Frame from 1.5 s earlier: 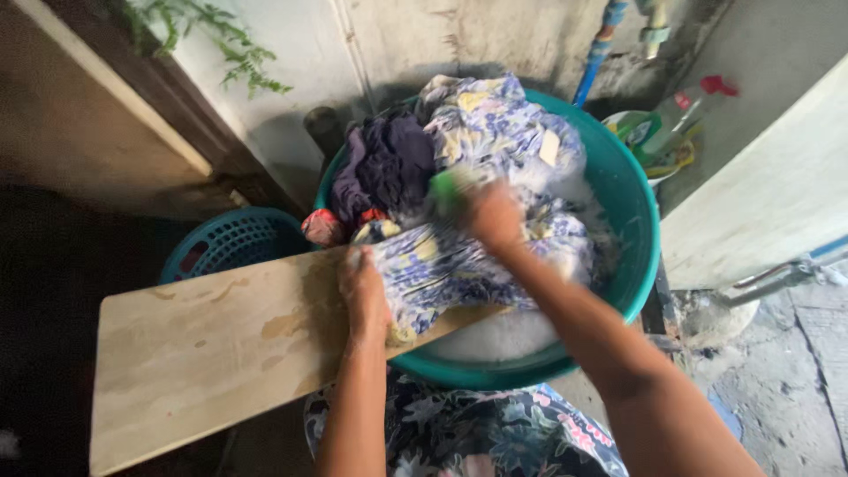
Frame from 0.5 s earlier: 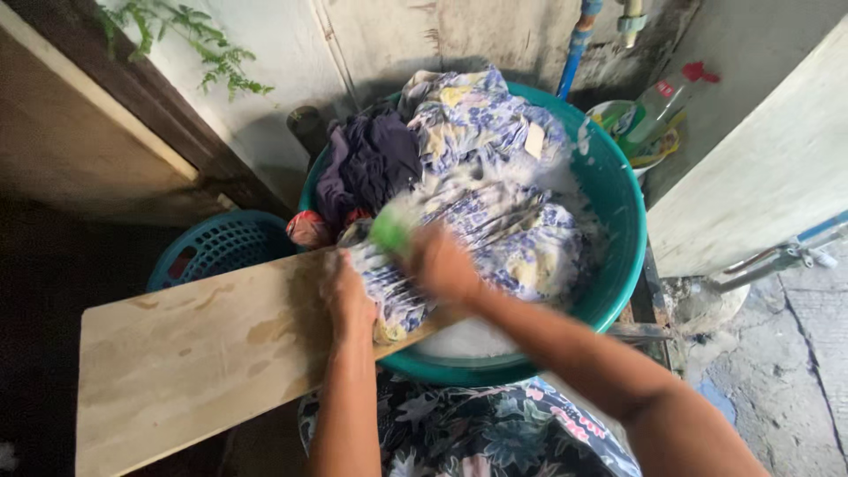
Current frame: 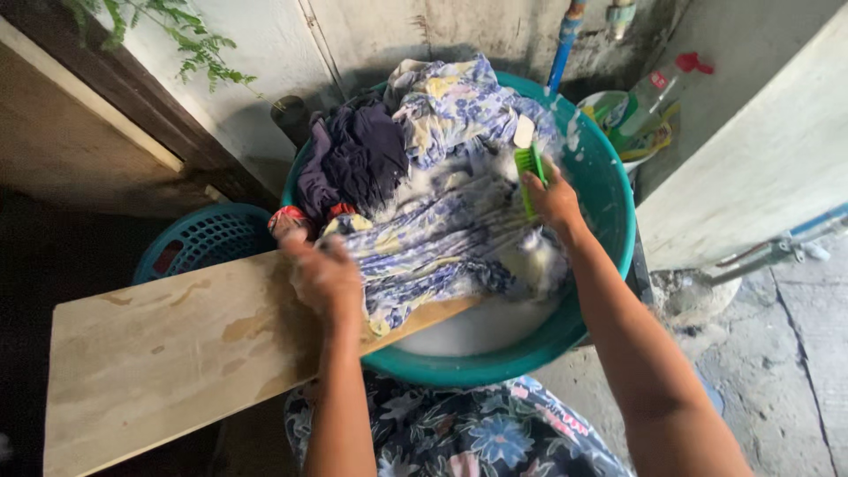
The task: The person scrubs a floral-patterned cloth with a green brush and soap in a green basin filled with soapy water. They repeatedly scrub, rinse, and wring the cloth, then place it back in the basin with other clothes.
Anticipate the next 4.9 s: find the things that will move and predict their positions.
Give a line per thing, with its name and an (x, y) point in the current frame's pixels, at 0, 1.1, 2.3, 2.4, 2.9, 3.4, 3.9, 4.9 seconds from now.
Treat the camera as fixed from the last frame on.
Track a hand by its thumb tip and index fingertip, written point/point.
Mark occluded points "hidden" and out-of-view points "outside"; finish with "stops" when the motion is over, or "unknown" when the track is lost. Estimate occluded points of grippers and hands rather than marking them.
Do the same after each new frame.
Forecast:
green scrub brush: (531, 179) (574, 126) (361, 235) (423, 213) (459, 205) (498, 206) (518, 173) (376, 236)
blue and yellow floral cloth: (431, 249) (440, 252) (461, 246) (436, 262) (430, 256) (428, 257) (437, 233) (452, 251)
left hand: (331, 243)/(305, 240) (336, 225)/(323, 220) (346, 239)/(354, 236) (347, 239)/(354, 241) (347, 235)/(349, 230) (438, 220)/(434, 210) (385, 166)/(385, 171) (353, 246)/(337, 231)
right hand: (524, 177)/(542, 158) (560, 132)/(576, 129) (386, 245)/(383, 221) (428, 235)/(432, 215) (461, 222)/(460, 196) (496, 196)/(500, 182) (523, 169)/(515, 148) (401, 254)/(391, 212)

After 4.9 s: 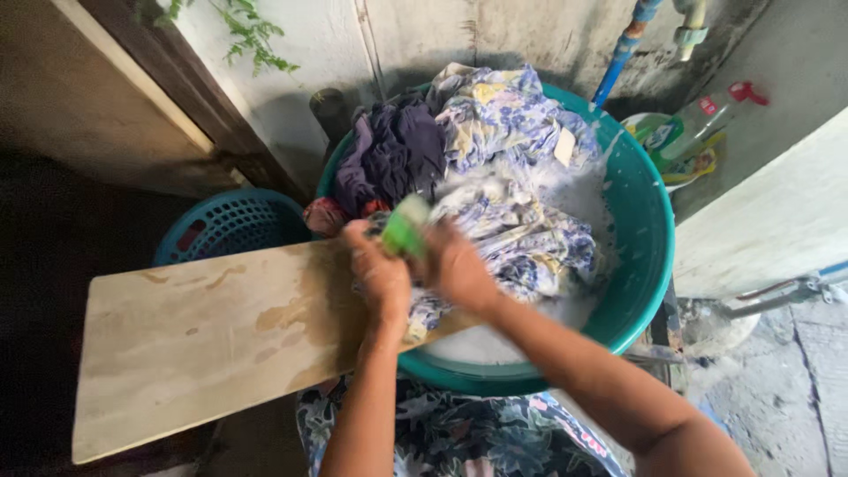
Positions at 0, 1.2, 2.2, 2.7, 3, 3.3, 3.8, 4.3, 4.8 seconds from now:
green scrub brush: (407, 229) (509, 175) (427, 244) (546, 167) (416, 237) (456, 195) (541, 187) (549, 179) (433, 239)
blue and yellow floral cloth: (484, 252) (471, 250) (488, 245) (473, 253) (493, 253) (470, 260) (466, 239) (454, 252) (470, 250)
left hand: (383, 237)/(368, 220) (411, 246)/(407, 233) (381, 207)/(386, 202) (436, 239)/(426, 232) (411, 242)/(383, 216) (414, 245)/(381, 215) (412, 208)/(395, 215) (504, 232)/(503, 224) (400, 259)/(396, 236)
right hand: (430, 249)/(425, 205) (511, 184)/(524, 166) (422, 251)/(425, 225) (540, 165)/(556, 147) (449, 244)/(440, 210) (462, 217)/(462, 182) (533, 181)/(533, 165) (545, 183)/(557, 157) (453, 256)/(441, 228)

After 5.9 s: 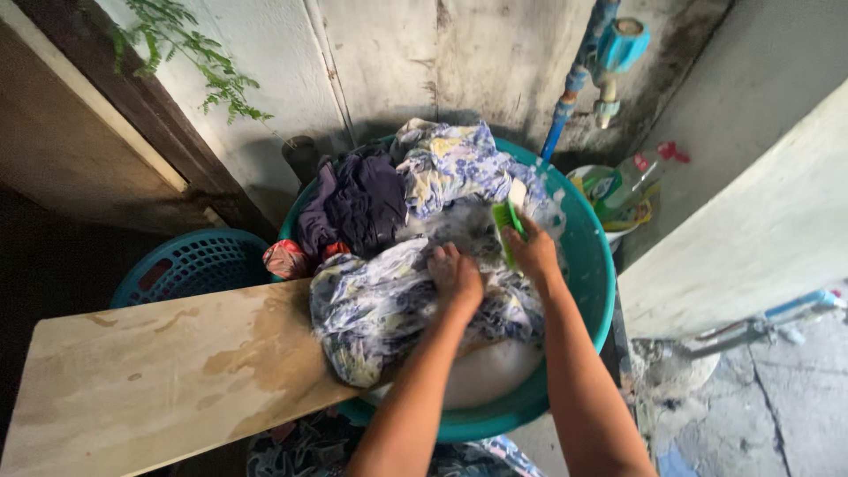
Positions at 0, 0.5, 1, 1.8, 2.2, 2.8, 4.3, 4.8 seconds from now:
green scrub brush: (507, 229) (501, 225) (470, 242) (436, 255) (391, 312) (530, 228) (483, 236) (438, 243)
blue and yellow floral cloth: (417, 298) (434, 297) (419, 296) (416, 295) (437, 288) (445, 295) (419, 289) (421, 295)
left hand: (480, 266)/(468, 255) (381, 268)/(369, 257) (358, 294)/(353, 295) (359, 297)/(348, 290) (352, 294)/(344, 291) (380, 276)/(378, 262) (348, 271)/(368, 275) (346, 280)/(363, 284)
right hand: (509, 232)/(520, 210) (493, 234)/(503, 212) (462, 253)/(470, 229) (435, 277)/(437, 247) (421, 306)/(413, 277) (524, 234)/(545, 223) (485, 253)/(487, 232) (443, 275)/(449, 243)

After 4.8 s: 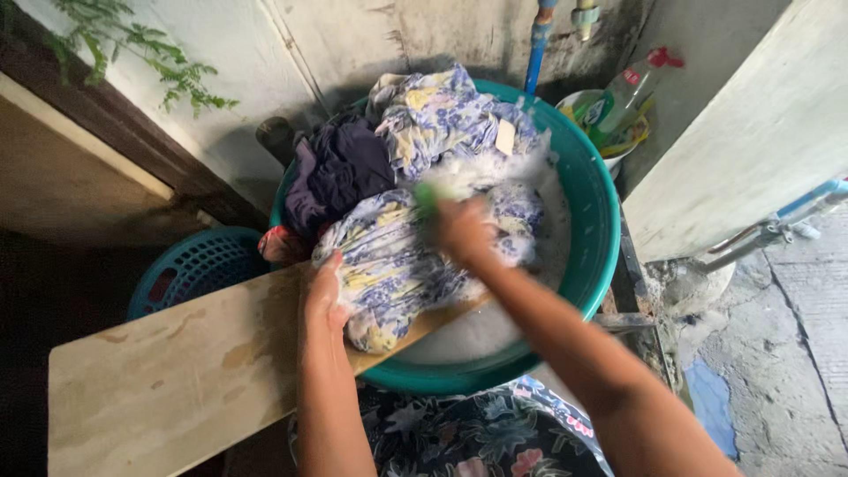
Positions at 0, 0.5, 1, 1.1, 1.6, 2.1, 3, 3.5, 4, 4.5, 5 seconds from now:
green scrub brush: (428, 203) (502, 179) (524, 188) (528, 189) (410, 163) (396, 180) stops
blue and yellow floral cloth: (417, 258) (425, 252) (439, 242) (435, 244) (417, 258) (403, 256) (396, 256) (394, 257) (398, 260) (391, 258) (431, 240)
left hand: (338, 255)/(357, 256) (374, 258)/(370, 243) (386, 210)/(385, 190) (379, 208)/(381, 193) (482, 303)/(480, 288) (481, 206)/(478, 203) (490, 225)/(486, 221) (491, 223)/(490, 228) (481, 208)/(475, 213) (481, 204)/(472, 214) (452, 154)/(451, 143)
right hand: (436, 235)/(438, 202) (500, 191)/(508, 162) (519, 210)/(527, 177) (522, 211)/(532, 177) (428, 184)/(411, 140) (499, 192)/(508, 179) (523, 146)/(507, 158) (522, 185)/(519, 194) (526, 152)/(505, 161) (539, 176)/(525, 179) (473, 187)/(466, 167)

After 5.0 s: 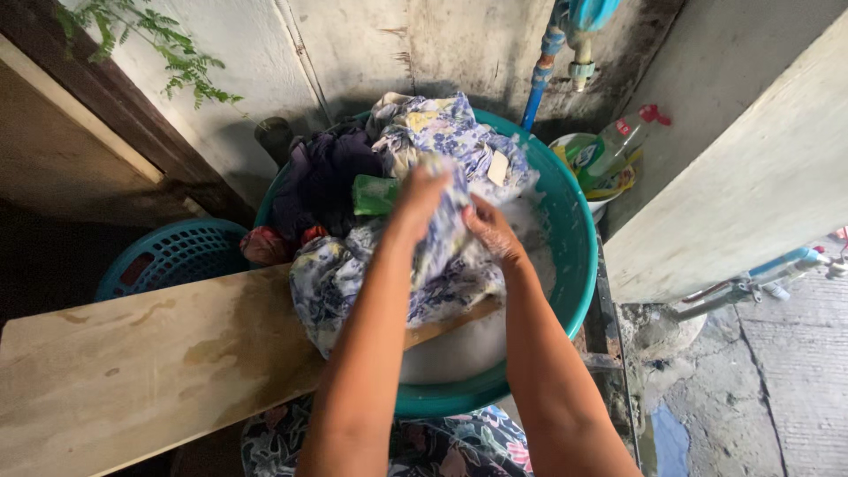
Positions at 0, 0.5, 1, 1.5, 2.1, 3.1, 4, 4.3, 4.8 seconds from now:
blue and yellow floral cloth: (417, 258) (384, 279) (383, 280) (384, 279) (378, 279) (401, 278) (376, 283) (386, 279) (423, 267)
left hand: (446, 178)/(446, 167) (419, 193)/(431, 205) (432, 205)/(436, 216) (500, 228)/(492, 217) (416, 200)/(440, 200) (434, 195)/(416, 182) (426, 210)/(441, 231) (437, 190)/(438, 207) (428, 210)/(434, 223)
right hand: (462, 211)/(459, 191) (464, 195)/(466, 183) (429, 212)/(431, 229) (487, 200)/(450, 201) (429, 214)/(433, 215) (424, 248)/(434, 216) (423, 207)/(432, 214) (442, 206)/(445, 194) (478, 226)/(484, 219)

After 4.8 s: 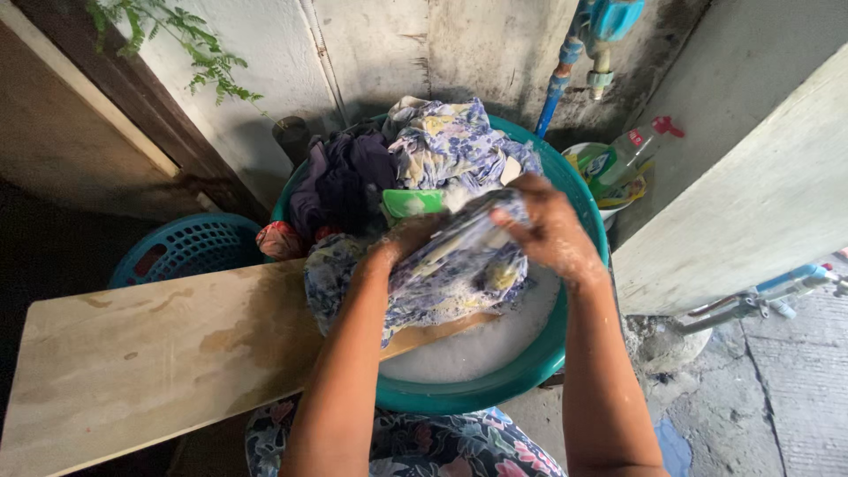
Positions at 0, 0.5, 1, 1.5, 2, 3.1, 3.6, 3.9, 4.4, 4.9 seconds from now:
blue and yellow floral cloth: (437, 265) (454, 248) (422, 269) (457, 265) (455, 258) (451, 262) (465, 257) (466, 256) (442, 250) (415, 227)
left hand: (442, 211)/(446, 226) (426, 173)/(435, 159) (442, 201)/(453, 209) (475, 254)/(474, 223) (469, 179)/(457, 157) (448, 212)/(449, 229) (419, 194)/(419, 194) (439, 214)/(427, 194) (418, 187)/(433, 189) (359, 161)/(376, 146)
right hand: (498, 223)/(503, 218) (582, 182)/(567, 176) (477, 181)/(467, 220) (503, 222)/(494, 205) (490, 272)/(488, 226) (496, 191)/(495, 209) (562, 189)/(546, 198) (566, 193)/(544, 201) (509, 201)/(510, 201) (476, 243)/(465, 244)

